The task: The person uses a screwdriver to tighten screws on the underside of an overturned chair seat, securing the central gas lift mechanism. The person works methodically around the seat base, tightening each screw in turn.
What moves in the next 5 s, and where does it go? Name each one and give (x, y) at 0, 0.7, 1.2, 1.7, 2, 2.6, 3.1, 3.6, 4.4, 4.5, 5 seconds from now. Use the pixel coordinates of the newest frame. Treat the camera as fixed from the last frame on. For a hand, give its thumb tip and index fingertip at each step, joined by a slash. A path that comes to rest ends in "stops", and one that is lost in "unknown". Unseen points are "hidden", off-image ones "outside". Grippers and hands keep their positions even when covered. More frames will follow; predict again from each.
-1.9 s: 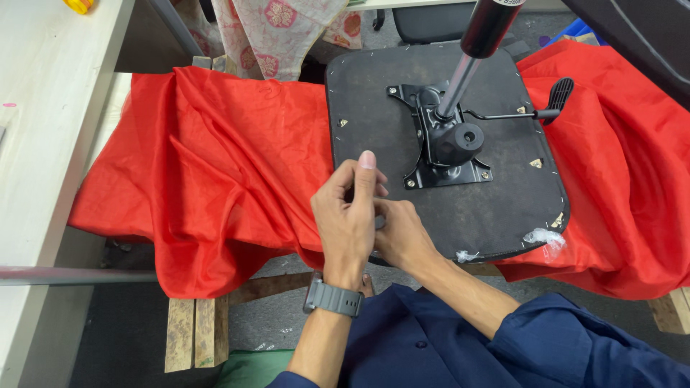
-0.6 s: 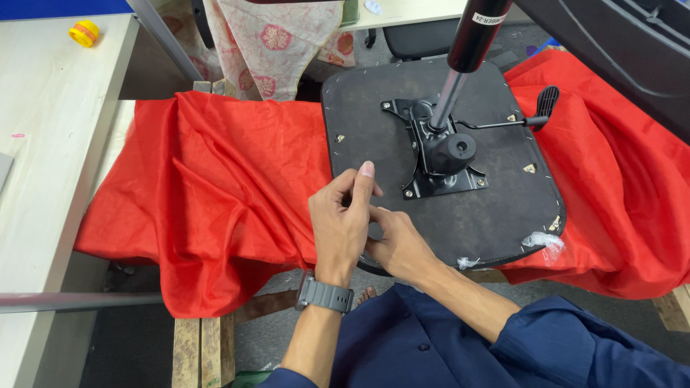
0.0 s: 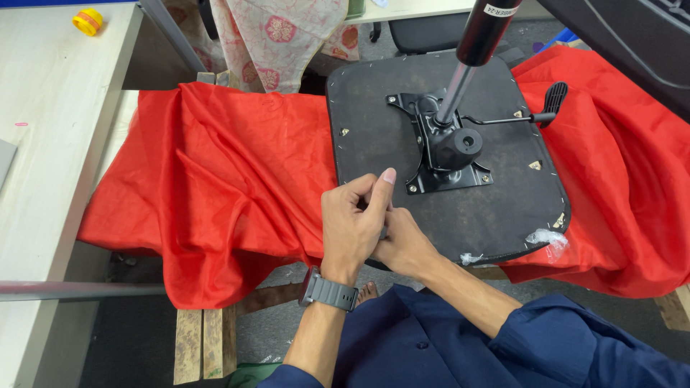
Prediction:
black-handled screwdriver: (363, 203) (363, 202) (373, 198) (378, 191) (380, 192) (365, 187) (367, 188) (365, 188) (355, 194) (352, 191) (378, 199)
left hand: (391, 173)/(385, 210) (386, 169)/(386, 206) (397, 164)/(394, 200) (402, 158)/(402, 191) (410, 164)/(403, 199) (392, 157)/(389, 194) (398, 163)/(393, 200) (393, 163)/(389, 200) (370, 157)/(374, 195) (359, 154)/(368, 193) (399, 166)/(393, 201)
right hand: (362, 242)/(366, 232) (372, 237)/(371, 233) (366, 231)/(370, 232) (367, 224)/(375, 219) (375, 232)/(378, 238) (371, 235)/(369, 222) (367, 234)/(369, 226) (365, 231)/(371, 223) (357, 230)/(373, 223) (361, 231)/(371, 223) (360, 231)/(362, 219)

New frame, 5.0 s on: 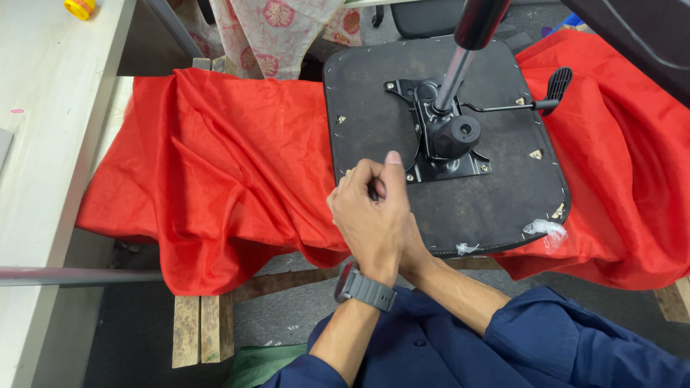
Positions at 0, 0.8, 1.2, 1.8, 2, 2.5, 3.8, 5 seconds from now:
black-handled screwdriver: (374, 191) (363, 192) (374, 208) (363, 189) (371, 194) (365, 222) (379, 233) (388, 193)
left hand: (394, 157)/(389, 192) (385, 164)/(390, 201) (396, 170)/(381, 208) (398, 165)/(392, 185) (392, 173)/(386, 180) (405, 180)/(375, 225) (430, 225)/(404, 245) (411, 169)/(406, 196)
right hand: (357, 223)/(359, 212) (354, 230)/(361, 220) (352, 238)/(358, 225) (355, 232)/(358, 221) (356, 242)/(350, 230) (352, 231)/(366, 235) (373, 237)/(362, 233) (363, 234)/(365, 211)

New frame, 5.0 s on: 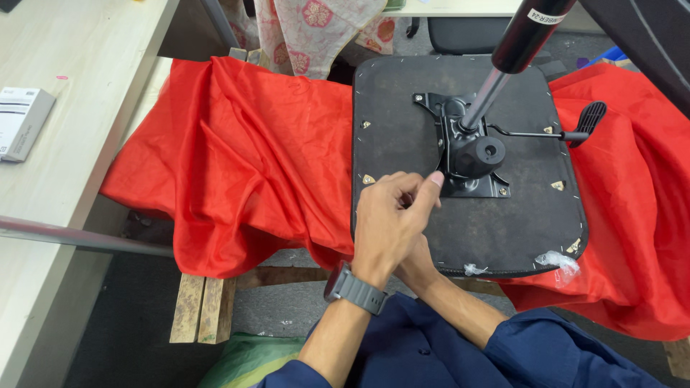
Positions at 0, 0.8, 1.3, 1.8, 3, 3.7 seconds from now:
black-handled screwdriver: (406, 202) (400, 213) (414, 209) (419, 204) (397, 203) (417, 221)
left hand: (436, 181)/(426, 206) (443, 205)/(404, 233) (444, 185)/(424, 223) (452, 177)/(434, 211) (434, 182)/(417, 205) (453, 195)/(441, 198)
right hand: (374, 238)/(379, 216) (373, 235)/(376, 218) (363, 235)/(368, 213) (359, 241)/(362, 216) (377, 239)/(378, 216) (381, 243)/(382, 223)

